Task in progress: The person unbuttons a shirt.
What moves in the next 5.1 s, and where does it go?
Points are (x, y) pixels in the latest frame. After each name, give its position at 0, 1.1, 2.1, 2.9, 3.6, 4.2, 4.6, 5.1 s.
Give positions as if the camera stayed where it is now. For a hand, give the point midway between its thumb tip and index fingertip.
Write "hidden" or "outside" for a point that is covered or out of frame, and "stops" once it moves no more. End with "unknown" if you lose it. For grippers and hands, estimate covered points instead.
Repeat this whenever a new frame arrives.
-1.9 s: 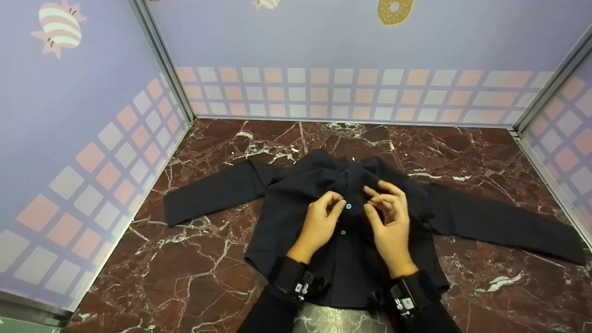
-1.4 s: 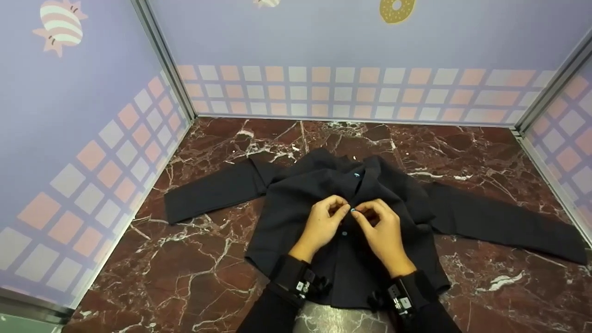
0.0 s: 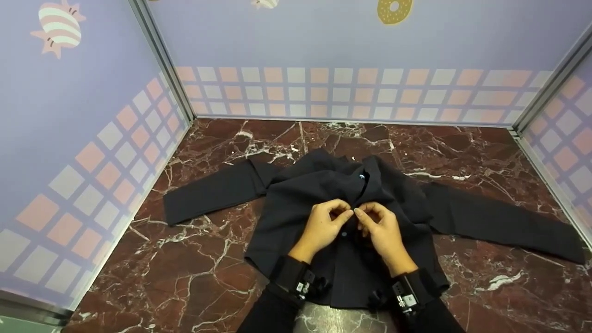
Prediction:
left hand: (350, 207) (347, 205) (350, 206) (349, 207) (326, 192) (339, 199) (349, 213) (344, 206)
right hand: (353, 207) (349, 211) (354, 208) (352, 208) (372, 197) (381, 194) (375, 194) (358, 201)

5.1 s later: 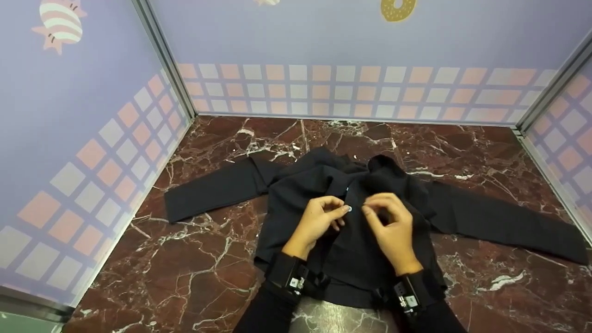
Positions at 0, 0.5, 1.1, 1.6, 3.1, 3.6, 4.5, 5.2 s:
right hand: (360, 200) (349, 208) stops

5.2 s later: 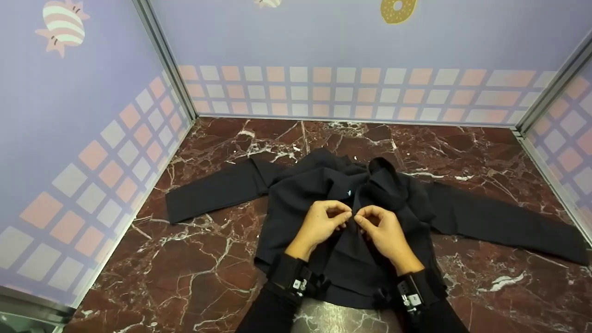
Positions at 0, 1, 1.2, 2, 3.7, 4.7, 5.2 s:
left hand: (349, 209) (347, 210) (347, 209) (346, 222) unknown
right hand: (352, 213) (353, 209) (353, 209) (353, 219) (389, 270) (389, 143) unknown

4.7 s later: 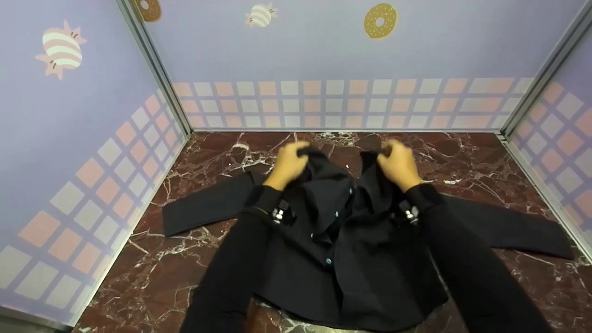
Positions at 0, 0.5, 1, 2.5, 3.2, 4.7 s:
black button-up shirt: (346, 231) (340, 246) (342, 245) (343, 217) (346, 210) (349, 217)
left hand: (306, 147) (301, 208) (313, 178) (316, 121) (324, 108) (255, 178)

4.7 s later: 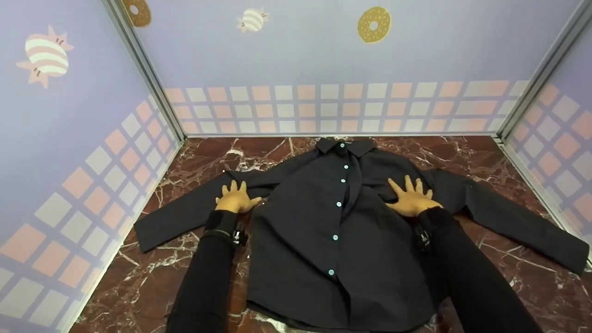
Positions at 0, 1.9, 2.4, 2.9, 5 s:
left hand: (249, 185) (263, 183) (260, 192) (261, 196) (267, 234)
right hand: (379, 185) (400, 185) (398, 205) (403, 211) (411, 227)

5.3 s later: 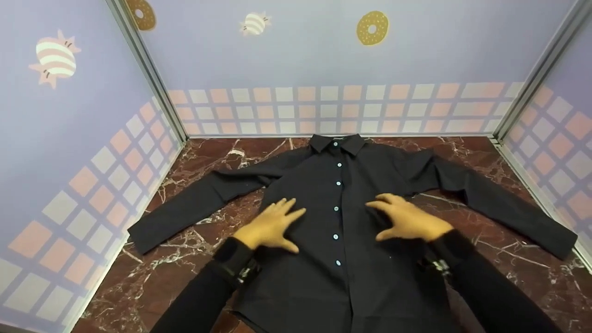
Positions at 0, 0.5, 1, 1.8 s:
left hand: (296, 226) (295, 201) (278, 166) unknown

